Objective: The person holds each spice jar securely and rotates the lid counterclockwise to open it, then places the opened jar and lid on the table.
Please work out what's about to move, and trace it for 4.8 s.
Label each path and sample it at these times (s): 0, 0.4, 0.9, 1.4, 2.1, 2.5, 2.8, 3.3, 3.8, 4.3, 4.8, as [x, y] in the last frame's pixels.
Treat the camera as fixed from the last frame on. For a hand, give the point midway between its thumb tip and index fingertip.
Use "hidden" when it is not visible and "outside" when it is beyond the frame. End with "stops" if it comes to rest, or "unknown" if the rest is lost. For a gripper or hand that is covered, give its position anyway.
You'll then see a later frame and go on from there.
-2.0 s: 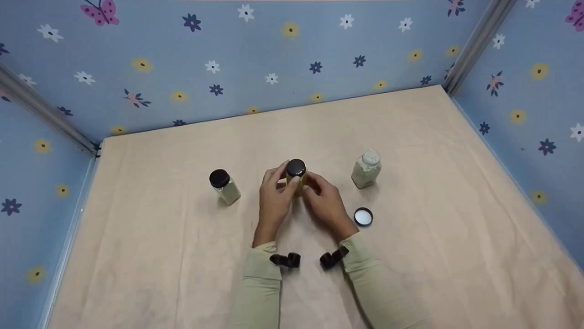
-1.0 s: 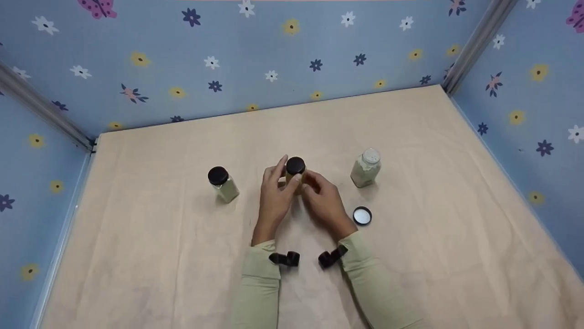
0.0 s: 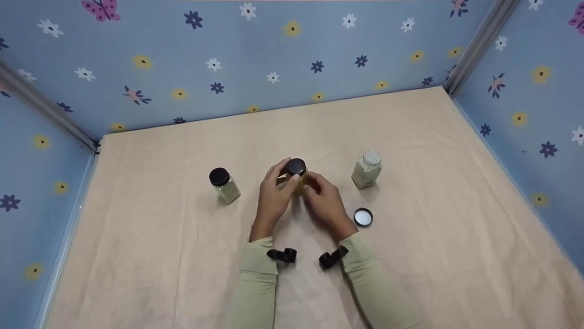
black jar lid with white lining: [296, 166] [296, 166] [296, 166] [296, 166] [295, 165] [294, 165] [290, 166] [281, 176] [284, 191] [281, 202] [285, 207]
left hand: [287, 163] [288, 163] [289, 162] [289, 163] [288, 162] [286, 162] [284, 163] [274, 173] [278, 187] [276, 199] [281, 203]

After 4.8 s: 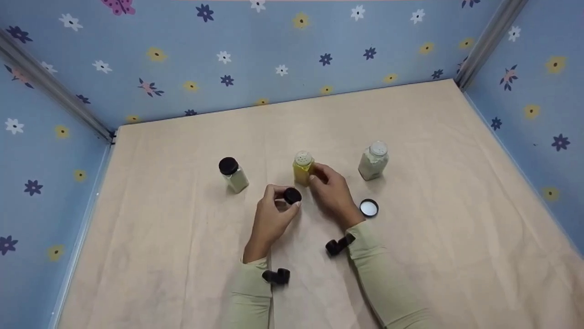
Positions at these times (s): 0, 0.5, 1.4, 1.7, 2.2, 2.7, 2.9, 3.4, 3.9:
black jar lid with white lining: [292, 196] [293, 197] [304, 207] [305, 208] stops
left hand: [288, 192] [290, 193] [301, 198] [303, 201] [303, 203] [301, 203] [301, 203] [296, 193] [274, 188]

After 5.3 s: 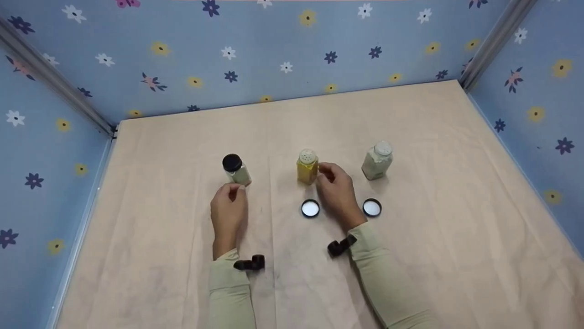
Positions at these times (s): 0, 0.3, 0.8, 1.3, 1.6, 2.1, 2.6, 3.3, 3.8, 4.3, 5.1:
left hand: [237, 183] [234, 181] [227, 177] [226, 175] stops
right hand: [312, 166] [315, 169] [313, 169] [288, 178] [275, 179] [253, 175] [252, 165] [244, 158] [234, 155] [230, 160] [227, 157]

